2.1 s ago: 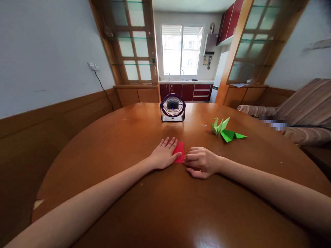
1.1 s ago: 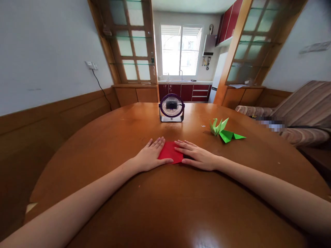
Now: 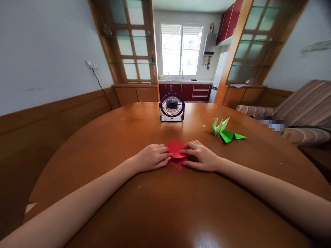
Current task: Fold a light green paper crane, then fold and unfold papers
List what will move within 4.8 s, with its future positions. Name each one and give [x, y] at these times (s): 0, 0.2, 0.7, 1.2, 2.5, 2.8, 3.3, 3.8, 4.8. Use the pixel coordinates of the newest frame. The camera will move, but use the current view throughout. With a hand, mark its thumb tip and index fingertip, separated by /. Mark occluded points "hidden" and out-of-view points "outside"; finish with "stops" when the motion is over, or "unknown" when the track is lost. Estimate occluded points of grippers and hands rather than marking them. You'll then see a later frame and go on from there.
left hand: [170, 159]/[173, 157] [168, 155]/[169, 156] [167, 149]/[164, 146] [179, 163]/[185, 151] [177, 150]/[180, 142] [177, 150]/[181, 142] [177, 154]/[178, 142] [170, 162]/[176, 150] [166, 148]/[168, 148]
right hand: [183, 165]/[179, 155] [186, 153]/[184, 154] [189, 147]/[188, 146] [188, 148]/[187, 150] [190, 155]/[179, 155] [199, 154]/[189, 154] [199, 152]/[192, 154] stops

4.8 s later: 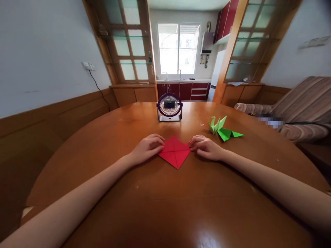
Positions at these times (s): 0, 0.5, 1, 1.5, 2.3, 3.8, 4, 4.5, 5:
red origami paper: [175, 152] [178, 154] [176, 148] [178, 138] [171, 147] [177, 145] stops
left hand: [164, 147]/[165, 148] [175, 152]/[178, 149] [171, 146]/[172, 145] [174, 140]/[177, 137] [163, 148]/[169, 137] [173, 156]/[180, 151] [176, 162]/[182, 150] [176, 150]/[179, 142] [175, 146]/[178, 139]
right hand: [197, 151]/[192, 154] [195, 150]/[192, 153] [186, 145]/[184, 137] [187, 146]/[181, 129] [182, 157]/[174, 150] [187, 148]/[186, 148] [186, 149]/[182, 151] [184, 153]/[176, 149] [185, 151]/[180, 149]

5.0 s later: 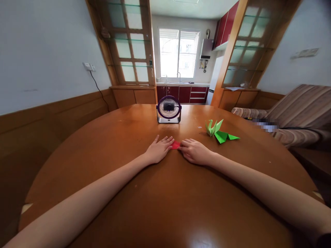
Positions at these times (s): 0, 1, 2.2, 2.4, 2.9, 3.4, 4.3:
red origami paper: [175, 146] [172, 143] [180, 142] [177, 144] [169, 141] [170, 146] [171, 151]
left hand: [172, 147]/[176, 141] [162, 144]/[168, 139] [174, 150]/[179, 146] [174, 150]/[176, 145] [165, 144]/[168, 131] [163, 147]/[171, 138] [171, 143]/[170, 141]
right hand: [182, 153]/[178, 151] [188, 150]/[187, 153] [177, 149]/[176, 147] [178, 148]/[175, 145] [173, 146]/[168, 135] [179, 144]/[174, 141] [174, 145]/[173, 145]

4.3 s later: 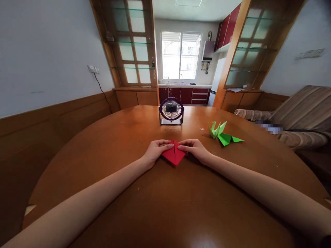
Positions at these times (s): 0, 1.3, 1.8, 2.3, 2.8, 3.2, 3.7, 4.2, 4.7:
red origami paper: [174, 153] [176, 143] [175, 147] [175, 150] stops
left hand: [175, 145]/[173, 143] [159, 143]/[156, 141] [159, 145]/[161, 140] [163, 147]/[168, 140] [179, 161]/[180, 148] [179, 164]/[180, 148] [174, 164]/[174, 147] [174, 160]/[175, 148] [174, 160]/[174, 147]
right hand: [178, 148]/[176, 147] [191, 143]/[195, 138] [193, 146]/[193, 142] [188, 147]/[190, 148] [186, 152]/[181, 155] [184, 159]/[177, 157] [191, 159]/[182, 159] [194, 158]/[187, 161] [195, 156]/[194, 162]

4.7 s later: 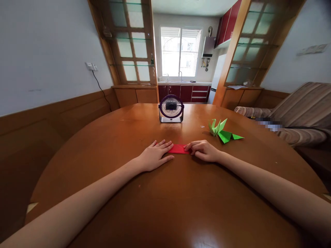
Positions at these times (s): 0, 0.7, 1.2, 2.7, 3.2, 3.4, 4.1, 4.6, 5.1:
red origami paper: [177, 149] [176, 148] [175, 146] [177, 147] [177, 147] [178, 148] [176, 139] [177, 141] [175, 143]
left hand: [174, 157]/[175, 145] [164, 153]/[169, 149] [154, 146]/[157, 147] [160, 145]/[156, 150] [165, 148]/[162, 151] [169, 151]/[166, 147] [171, 143]/[172, 134] [176, 150]/[176, 138] [168, 150]/[171, 152]
right hand: [195, 153]/[194, 159] [196, 155]/[194, 159] [194, 152]/[189, 154] [196, 145]/[202, 152] [192, 148]/[198, 149] [195, 145]/[199, 147] [185, 139]/[197, 125] [184, 144]/[187, 131] [186, 146]/[184, 138]

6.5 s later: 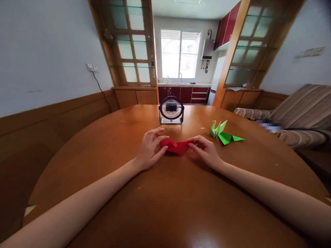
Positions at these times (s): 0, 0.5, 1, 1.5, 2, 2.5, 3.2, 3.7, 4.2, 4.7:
red origami paper: [175, 147] [177, 149] [178, 149] [180, 149] [181, 142] [182, 142] [179, 149] [174, 150] [172, 151] [173, 153]
left hand: [166, 146]/[169, 139] [173, 156]/[176, 137] [174, 156]/[178, 145] [172, 155]/[179, 148] [174, 150]/[179, 140] [176, 150]/[181, 140] [168, 158]/[181, 141] [167, 149]/[177, 139] [164, 150]/[170, 146] [164, 152]/[169, 149]
right hand: [190, 145]/[188, 143] [190, 144]/[189, 143] [191, 142]/[192, 141] [190, 143]/[192, 143] [182, 147]/[190, 129] [181, 150]/[191, 127] [178, 154]/[185, 131] [182, 146]/[179, 144] [180, 151]/[177, 148] [177, 161]/[176, 150]

